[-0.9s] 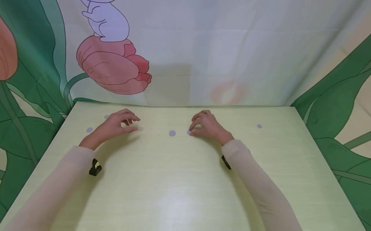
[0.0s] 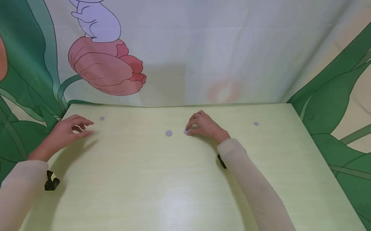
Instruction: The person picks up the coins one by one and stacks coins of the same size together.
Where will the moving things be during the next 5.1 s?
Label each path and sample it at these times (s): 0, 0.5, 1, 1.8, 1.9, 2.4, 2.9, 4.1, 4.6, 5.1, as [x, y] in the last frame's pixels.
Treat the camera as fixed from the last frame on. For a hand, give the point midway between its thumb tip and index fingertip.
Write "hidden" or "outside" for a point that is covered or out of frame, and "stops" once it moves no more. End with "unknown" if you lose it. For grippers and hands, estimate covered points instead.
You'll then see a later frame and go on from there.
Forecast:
left hand: [100, 127] [92, 131] [90, 132] [90, 132] [89, 132] [90, 130] [92, 130] stops

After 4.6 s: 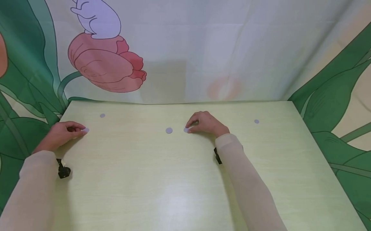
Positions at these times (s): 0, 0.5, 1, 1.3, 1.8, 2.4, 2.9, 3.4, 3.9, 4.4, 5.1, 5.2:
medium silver coin: [86, 130] [89, 129] [96, 124] [97, 123] [102, 123] [107, 124] [112, 123] [118, 122] [121, 122] [123, 123] [128, 123] [128, 123]
left hand: [94, 129] [96, 128] [102, 125] [103, 124] [108, 123] [113, 123] [117, 123] [122, 122] [124, 123] [126, 123] [130, 123] [131, 123]

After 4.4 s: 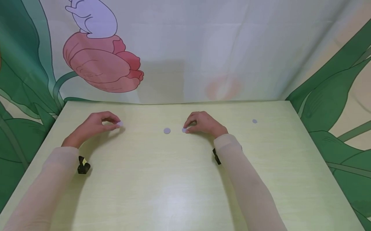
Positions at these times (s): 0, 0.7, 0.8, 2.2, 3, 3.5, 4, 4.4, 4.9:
medium silver coin: [120, 124] [125, 124] [126, 124] [141, 123] [151, 124] [156, 124] [159, 124] [162, 125] [163, 126]
left hand: [124, 124] [128, 123] [128, 123] [143, 122] [151, 124] [155, 124] [158, 125] stops

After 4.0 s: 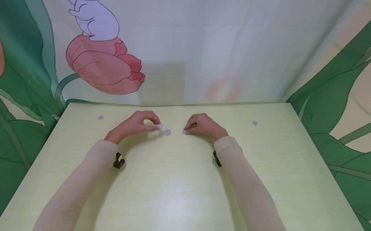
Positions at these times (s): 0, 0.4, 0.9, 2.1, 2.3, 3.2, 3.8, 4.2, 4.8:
medium silver coin: [160, 126] [163, 126] [163, 127] [167, 128] [169, 128] [175, 127] [177, 129] [178, 130] [179, 132]
left hand: [158, 126] [160, 126] [161, 127] [164, 127] [166, 127] [172, 127] [173, 128] [175, 129] [176, 131]

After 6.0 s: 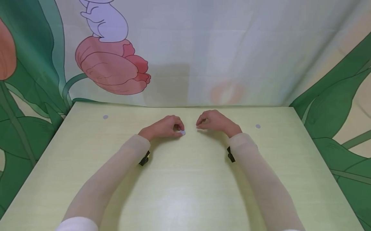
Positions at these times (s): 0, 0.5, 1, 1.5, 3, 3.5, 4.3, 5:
right hand: [193, 126] [219, 119] [237, 120] [244, 124] [247, 127] stops

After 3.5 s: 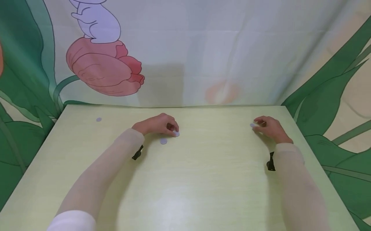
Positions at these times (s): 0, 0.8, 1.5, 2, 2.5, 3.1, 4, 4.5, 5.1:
small silver coin: [253, 125] [252, 125] [253, 126] [253, 125] [251, 125] [250, 125] [245, 124] [241, 121] [235, 121]
right hand: [242, 124] [240, 125] [241, 125] [242, 124] [241, 125] [240, 125] [235, 124] [231, 122] [225, 122]

